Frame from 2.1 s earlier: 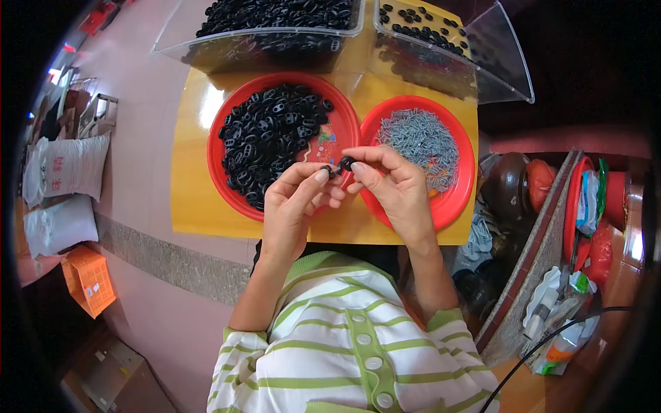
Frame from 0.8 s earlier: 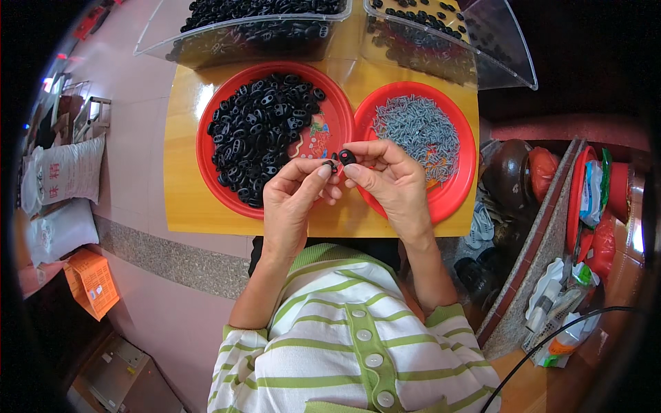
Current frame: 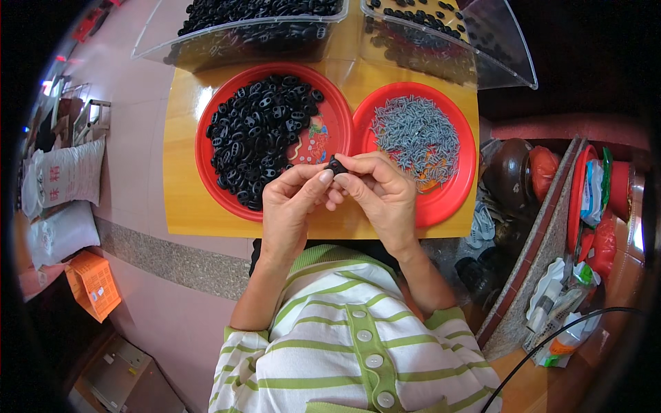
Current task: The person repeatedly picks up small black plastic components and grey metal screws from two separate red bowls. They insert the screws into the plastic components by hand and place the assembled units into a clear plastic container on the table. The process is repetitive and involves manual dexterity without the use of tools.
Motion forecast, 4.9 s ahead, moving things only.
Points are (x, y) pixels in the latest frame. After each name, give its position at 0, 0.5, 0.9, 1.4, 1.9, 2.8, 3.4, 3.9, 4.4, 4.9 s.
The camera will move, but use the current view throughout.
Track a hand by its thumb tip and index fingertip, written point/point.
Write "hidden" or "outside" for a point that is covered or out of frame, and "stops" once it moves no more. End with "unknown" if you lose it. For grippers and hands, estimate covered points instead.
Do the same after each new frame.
small black plastic insert: (332, 168) (337, 170) (335, 175) (341, 177) (338, 226) hidden hidden hidden hidden hidden
black oval plastic shell: (338, 166) (340, 169) (338, 175) (343, 177) (340, 226) hidden hidden hidden hidden hidden
small black plastic insert: hidden hidden hidden hidden hidden hidden hidden (300, 181) (332, 195) (335, 194)
left hand: (323, 175)/(332, 171) (323, 175)/(333, 169) (321, 175)/(327, 179) (329, 184)/(332, 163) (334, 230)/(336, 214) (275, 166)/(271, 152) (298, 164)/(292, 159) (298, 185)/(296, 179) (330, 198)/(327, 187) (331, 197)/(335, 184)
right hand: (344, 178)/(343, 160) (342, 187)/(346, 158) (341, 192)/(347, 168) (346, 193)/(354, 173) (341, 238)/(348, 223) (490, 30)/(508, 10) (416, 169)/(417, 160) (393, 167)/(399, 161) (391, 169)/(400, 167) (399, 167)/(405, 164)

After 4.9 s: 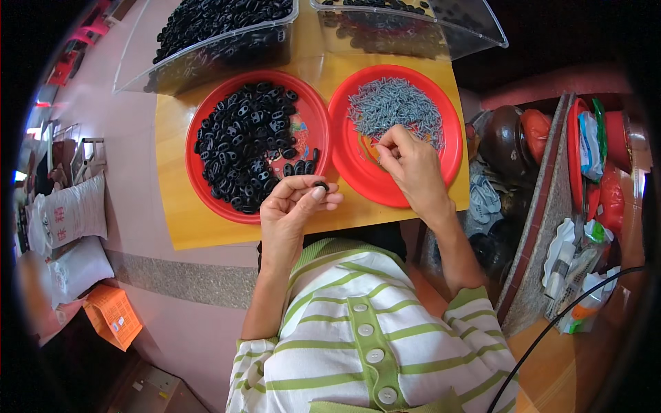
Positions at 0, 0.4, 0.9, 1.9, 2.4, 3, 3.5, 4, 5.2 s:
small black plastic insert: (321, 186) (322, 183) (330, 184) (332, 182) (333, 185) (335, 190) (332, 194) (307, 209) (311, 171)
grey metal screw: (374, 146) (374, 148) (354, 169) (341, 181) (341, 183) (340, 189) (336, 194) (316, 208) hidden
left hand: (317, 189)/(320, 177) (318, 189)/(320, 179) (329, 188)/(333, 180) (326, 185)/(334, 181) (328, 189)/(335, 183) (330, 192)/(338, 190) (327, 197)/(335, 193) (303, 210)/(310, 205) (307, 174)/(313, 170)
right hand: (382, 149)/(387, 146) (382, 155)/(384, 149) (363, 173)/(365, 167) (353, 184)/(356, 173) (352, 186)/(358, 178) (351, 190)/(354, 186) (346, 192)/(349, 187) (318, 172)/(312, 159) (335, 165)/(333, 154)

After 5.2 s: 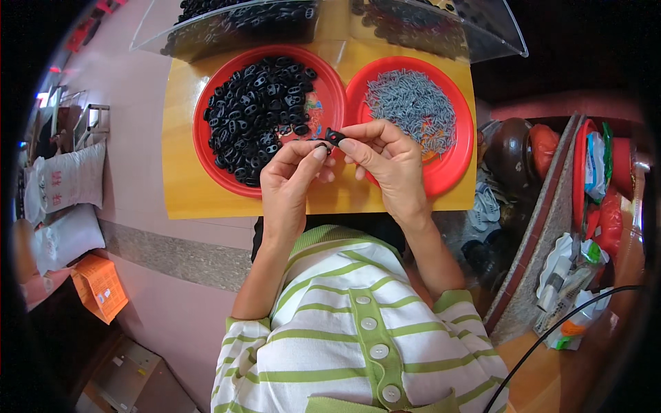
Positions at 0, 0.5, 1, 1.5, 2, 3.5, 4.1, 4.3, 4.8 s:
small black plastic insert: (323, 148) (332, 148) (338, 147) (336, 146) (347, 162) hidden hidden hidden hidden
black oval plastic shell: (335, 137) (339, 141) (343, 143) (340, 146) (349, 162) hidden hidden hidden hidden
left hand: (318, 150)/(325, 147) (328, 154)/(333, 143) (335, 151)/(343, 144) (321, 148)/(334, 144) (341, 168)/(348, 147) (286, 137)/(282, 127) (287, 140)/(284, 131) (303, 152)/(299, 145) (326, 173)/(337, 165)
right hand: (349, 144)/(348, 133) (351, 145)/(347, 133) (354, 150)/(349, 140) (341, 160)/(346, 136) (351, 177)/(351, 159) (397, 103)/(403, 97) (376, 145)/(382, 141) (381, 148)/(385, 143) (362, 171)/(359, 163)

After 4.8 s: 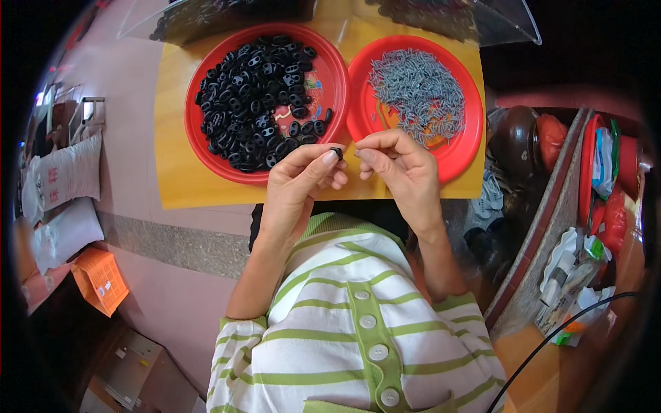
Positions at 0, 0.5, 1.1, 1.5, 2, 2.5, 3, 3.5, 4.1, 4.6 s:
small black plastic insert: (337, 153) (339, 153) (339, 151) (334, 150) (319, 142) (317, 146) (314, 144) (305, 134) (315, 133) (323, 133)
grey metal screw: (355, 151) (347, 154) (344, 151) (341, 151) (328, 142) (326, 148) (324, 147) (316, 136) hidden hidden
black oval plastic shell: hidden hidden hidden hidden hidden (299, 112) (302, 111) (334, 130) (349, 127) (344, 126)
left hand: (327, 156)/(338, 148) (330, 156)/(341, 153) (334, 155)/(344, 153) (329, 154)/(335, 150) (316, 146)/(323, 143) (312, 149)/(318, 145) (308, 148)/(315, 145) (300, 137)/(308, 129) (309, 139)/(314, 135) (317, 139)/(319, 134)
right hand: (366, 155)/(362, 146) (357, 153)/(354, 148) (354, 155)/(351, 147) (352, 153)/(349, 146) (340, 134)/(337, 133) (314, 117)/(311, 108) (313, 116)/(314, 107) (340, 132)/(334, 118) (359, 132)/(350, 115) (356, 134)/(351, 119)

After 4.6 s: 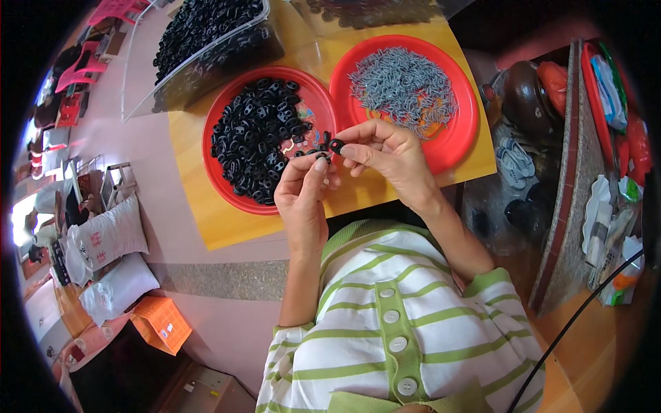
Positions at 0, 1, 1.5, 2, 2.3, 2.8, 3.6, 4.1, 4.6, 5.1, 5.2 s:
small black plastic insert: (322, 157) (325, 152) (325, 148) (345, 163) (348, 176) (346, 168) hidden hidden hidden hidden hidden
black oval plastic shell: (337, 146) (329, 147) (328, 147) (347, 163) (350, 176) (348, 167) hidden hidden hidden hidden hidden
small black plastic insert: hidden hidden hidden hidden hidden hidden hidden (344, 183) (363, 181) (360, 160) (360, 156)
left hand: (319, 164)/(320, 158) (323, 160)/(327, 150) (312, 156)/(322, 149) (341, 174)/(337, 154) (348, 184)/(343, 162) (338, 173)/(336, 157) (304, 146)/(294, 140) (342, 186)/(334, 182) (358, 188)/(353, 181) (358, 168)/(356, 157) (357, 162)/(356, 152)
right hand: (349, 150)/(342, 138) (338, 153)/(335, 146) (336, 161)/(330, 136) (352, 176)/(349, 155) (356, 187)/(358, 170) (350, 174)/(351, 160) (382, 118)/(382, 114) (374, 127)/(380, 122) (387, 131)/(390, 126) (384, 137)/(381, 131) (387, 134)/(384, 130)

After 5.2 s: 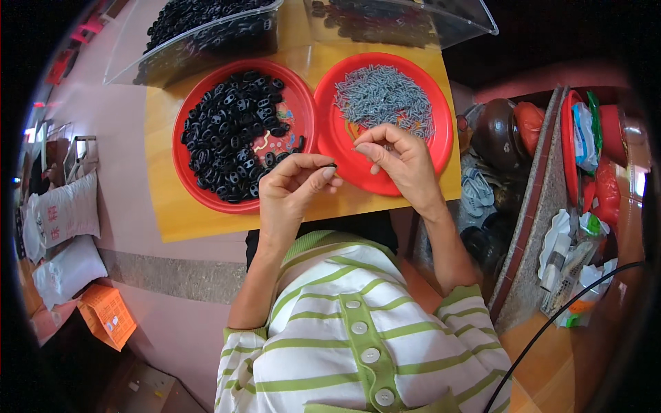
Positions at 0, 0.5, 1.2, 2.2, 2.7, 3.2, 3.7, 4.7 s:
small black plastic insert: (333, 165) (346, 158) hidden hidden (362, 149) (359, 147) (364, 155) (318, 187)
grey metal screw: (354, 149) (350, 153) (349, 159) (353, 161) (391, 160) (395, 166) (390, 168) (325, 188)
left hand: (329, 171)/(330, 161) (341, 163)/(344, 160) (343, 163)/(345, 166) (343, 157)/(342, 159) (344, 157)/(348, 142) (355, 156)/(356, 140) (360, 164)/(361, 152) (310, 190)/(320, 184)
right hand: (363, 148)/(360, 143) (360, 148)/(355, 150) (357, 157)/(359, 150) (363, 162)/(366, 157) (400, 164)/(400, 162) (404, 168)/(403, 165) (398, 172)/(398, 168) (337, 189)/(336, 182)

